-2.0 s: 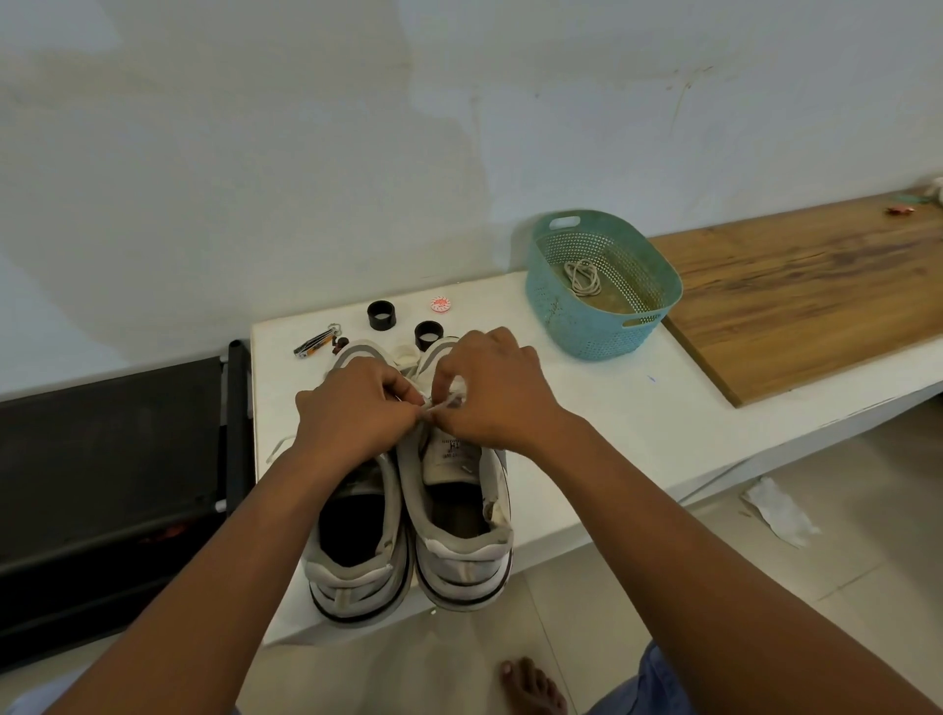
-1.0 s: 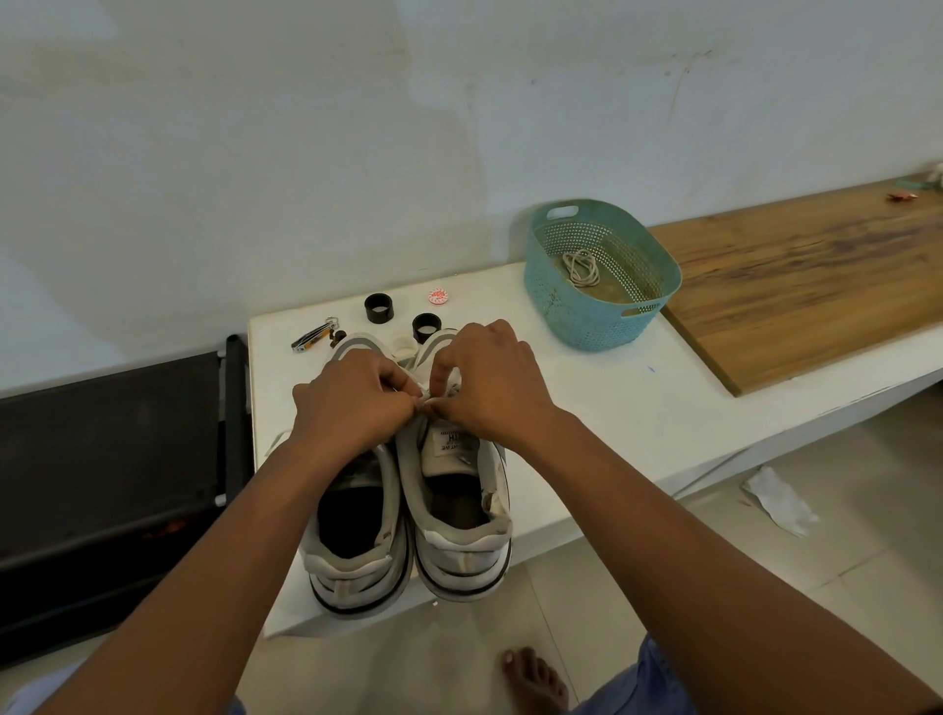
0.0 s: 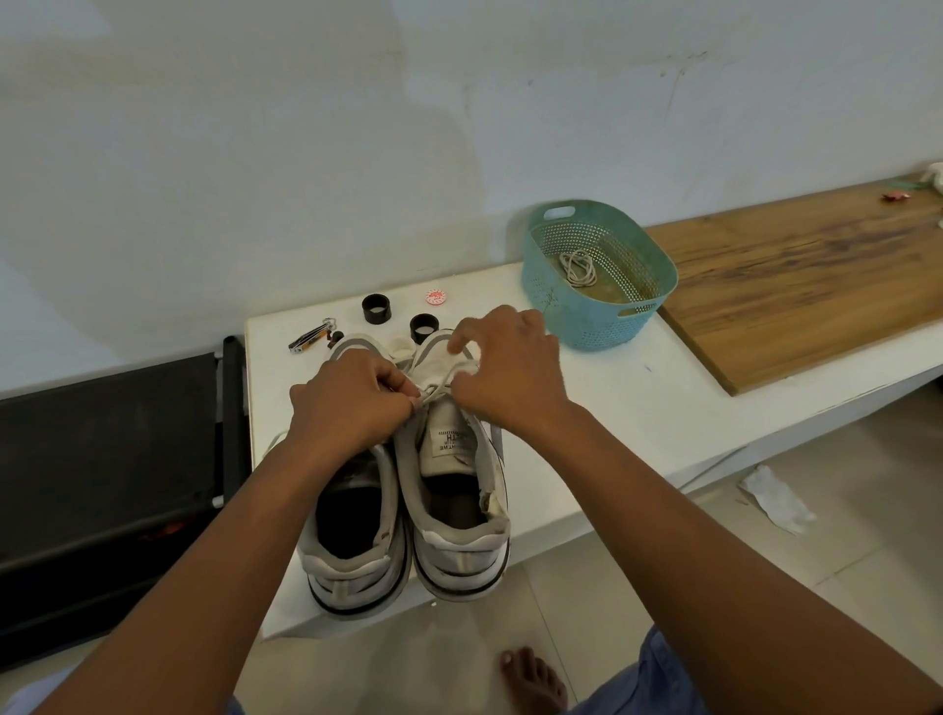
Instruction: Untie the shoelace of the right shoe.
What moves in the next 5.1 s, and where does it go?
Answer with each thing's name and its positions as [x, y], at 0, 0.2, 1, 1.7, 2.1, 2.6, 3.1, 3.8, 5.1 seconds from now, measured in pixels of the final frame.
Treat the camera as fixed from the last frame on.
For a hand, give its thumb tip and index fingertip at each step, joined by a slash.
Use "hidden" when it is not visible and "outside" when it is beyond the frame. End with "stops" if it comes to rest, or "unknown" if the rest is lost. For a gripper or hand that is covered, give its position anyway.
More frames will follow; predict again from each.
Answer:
white shoelace: [439, 383] [424, 398] [442, 396] [439, 381] [459, 395] [458, 396] [445, 388] [446, 397] [448, 380]
left hand: [417, 399]/[414, 401] [420, 400]/[415, 402] [445, 401]/[453, 372] [412, 371]/[409, 367] [456, 394]/[456, 386] [452, 401]/[452, 394] [452, 397]/[449, 378] [460, 395]/[449, 384] [447, 360]/[436, 371]
right hand: [460, 376]/[452, 356] [426, 395]/[432, 390] [454, 411]/[474, 397] [494, 402]/[484, 393] [499, 396]/[474, 390] [502, 400]/[472, 392] [499, 399]/[471, 394] stops

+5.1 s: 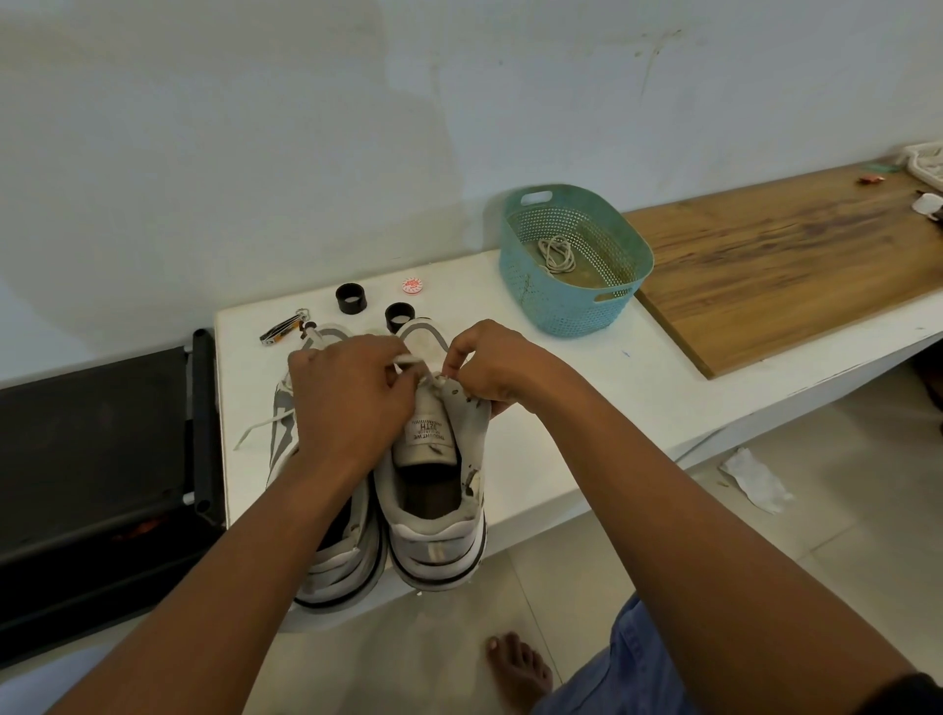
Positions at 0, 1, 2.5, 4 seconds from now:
white shoelace: [420, 369] [407, 364] [413, 386] [412, 377]
left hand: [418, 348]/[407, 360] [421, 331]/[409, 342] [415, 386]/[385, 394] [381, 394]/[387, 394]
right hand: [470, 382]/[447, 380] [470, 383]/[447, 381] [420, 392]/[411, 376] [431, 346]/[438, 341]

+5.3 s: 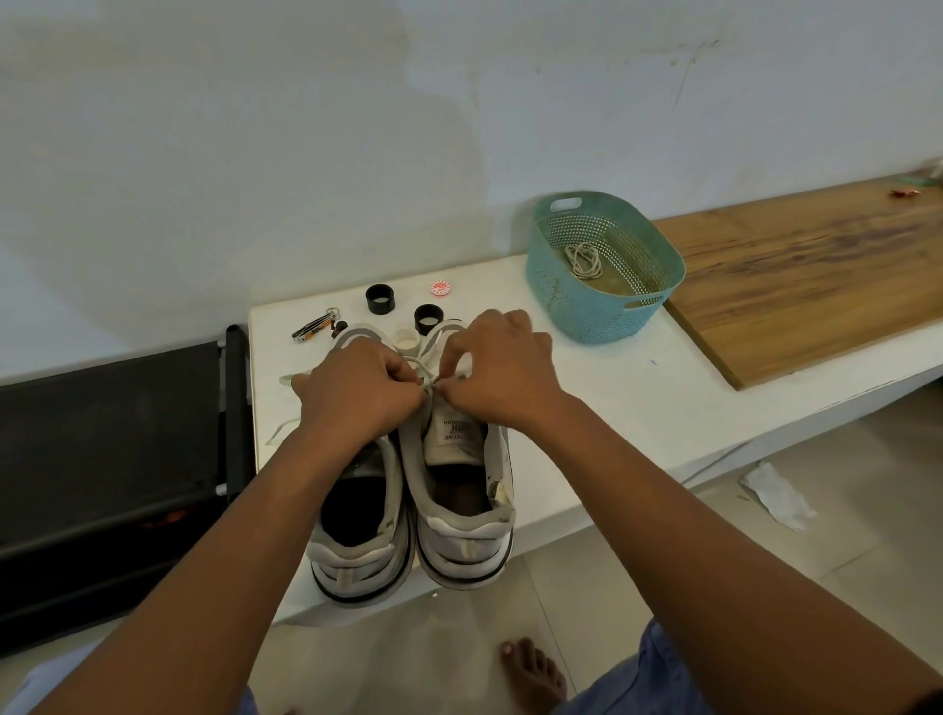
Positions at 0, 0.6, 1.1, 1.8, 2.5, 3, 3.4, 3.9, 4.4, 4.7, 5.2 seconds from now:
white shoelace: [429, 377] [439, 376] [451, 365] [453, 376] [460, 382] stops
left hand: [417, 388]/[422, 391] [410, 385]/[416, 388] [411, 386]/[415, 387] [412, 393]/[418, 393] [446, 387]/[454, 367] [452, 383]/[454, 384] [464, 386]/[445, 394] [454, 370]/[453, 383] [471, 384]/[451, 383] [453, 382]/[447, 378] [458, 379]/[445, 378]
right hand: [440, 380]/[444, 370] [469, 355]/[464, 329] [488, 340]/[484, 335] [513, 332]/[514, 326] [491, 386]/[484, 379] [496, 385]/[489, 380] [494, 387]/[490, 381] [492, 389]/[492, 381] [491, 392]/[491, 386] [482, 377]/[490, 378] [480, 383]/[466, 374]

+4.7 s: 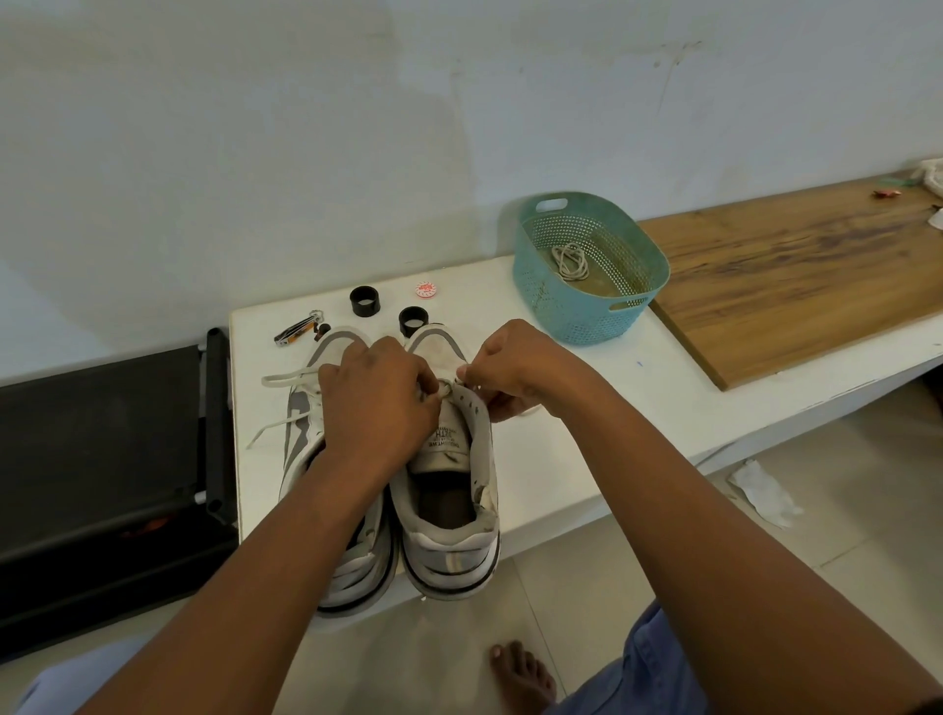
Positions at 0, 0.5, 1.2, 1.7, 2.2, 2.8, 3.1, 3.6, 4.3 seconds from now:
white shoelace: [448, 388] [445, 385] [481, 375] [443, 385] [405, 385] [439, 379] [406, 372] [439, 384] [409, 381]
left hand: [436, 386]/[430, 382] [442, 383]/[429, 381] [440, 383]/[427, 385] [443, 378]/[433, 386] [387, 315]/[392, 337] [417, 352]/[421, 356] [348, 317]/[364, 321] [432, 383]/[430, 367] [375, 330]/[378, 332]
right hand: [466, 381]/[474, 382] [464, 386]/[449, 378] [489, 344]/[493, 350] [448, 389]/[473, 392] [479, 402]/[474, 392] [481, 398]/[477, 384] stops

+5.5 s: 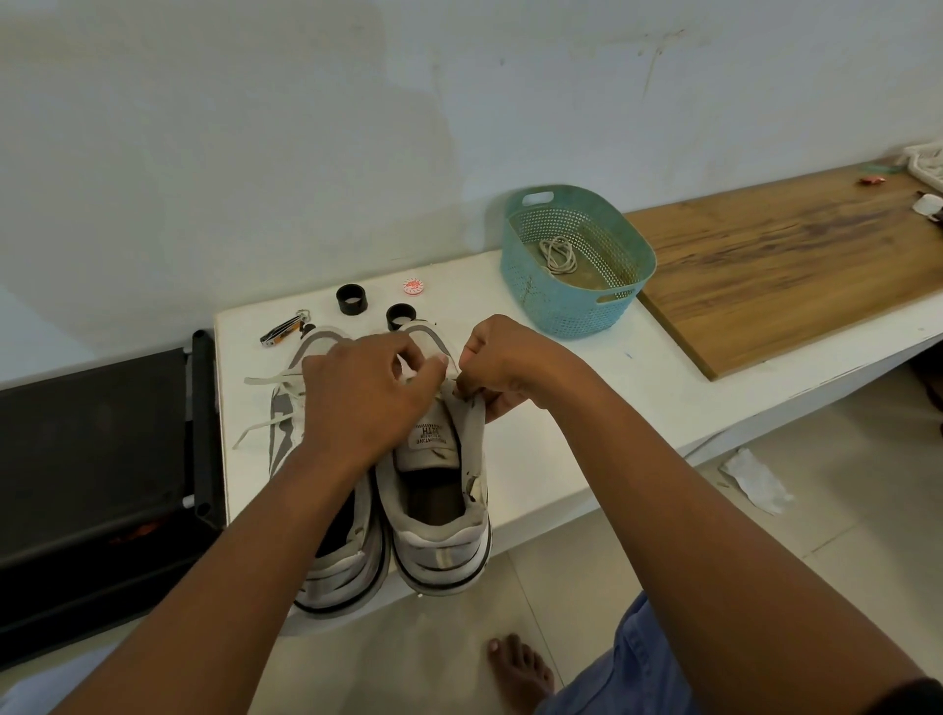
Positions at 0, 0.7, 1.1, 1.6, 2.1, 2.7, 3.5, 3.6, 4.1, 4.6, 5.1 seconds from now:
white shoelace: [439, 374] [399, 388] [445, 409] [441, 415] [418, 429] [414, 436] [401, 435] [405, 425] [402, 425] [399, 424] [412, 408]
left hand: [437, 359]/[421, 376] [395, 353]/[398, 370] [440, 385]/[418, 391] [432, 387]/[421, 395] [399, 375]/[383, 390] [407, 385]/[385, 390] [378, 376]/[372, 394] [383, 366]/[371, 391] [421, 379]/[397, 388] [418, 376]/[391, 394] [400, 372]/[384, 392]
right hand: [466, 397]/[466, 376] [465, 397]/[467, 372] [466, 398]/[465, 376] [465, 398]/[462, 377] [462, 396]/[464, 379] [421, 371]/[423, 371] [406, 383]/[425, 375] [422, 374]/[439, 373] [433, 386]/[434, 389] [429, 386]/[429, 389] [425, 391]/[439, 388]

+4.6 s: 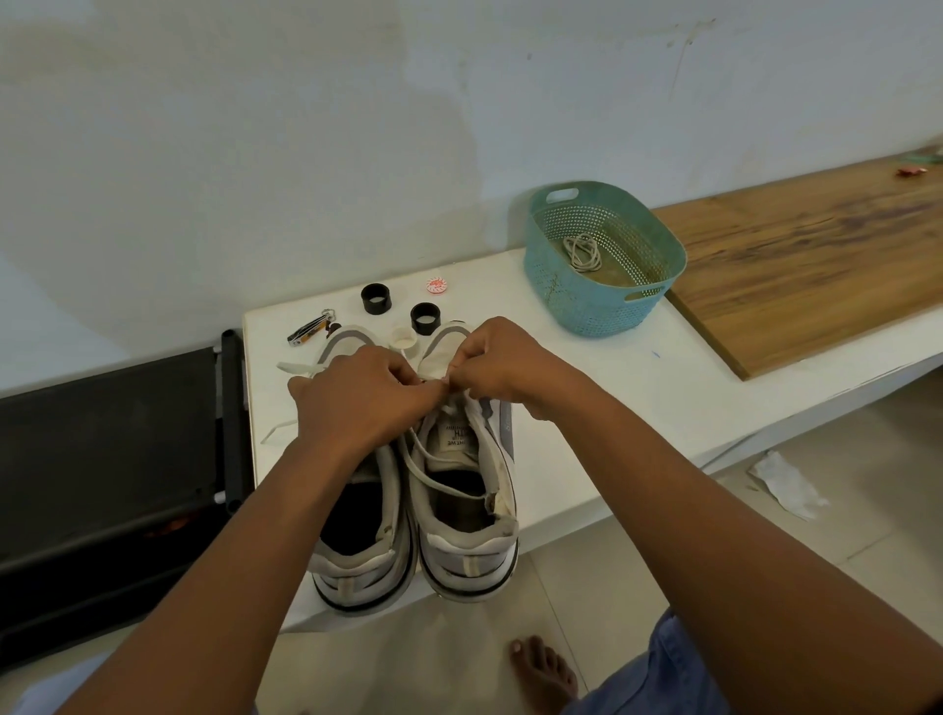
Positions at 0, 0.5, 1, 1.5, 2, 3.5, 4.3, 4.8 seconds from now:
white shoelace: [426, 423] [439, 407] [447, 397] [440, 389] [432, 402] stops
left hand: [446, 374]/[419, 393] [427, 370]/[411, 391] [420, 376]/[414, 388] [418, 375]/[406, 388] [424, 375]/[415, 378] [424, 373]/[410, 375] [431, 369]/[406, 368] [430, 371]/[408, 376]
right hand: [456, 385]/[456, 388] [452, 390]/[466, 387] [458, 343]/[481, 358] [463, 347]/[473, 353] [440, 381]/[442, 369] [442, 379]/[446, 364] [450, 369]/[453, 353] [451, 372]/[447, 347]

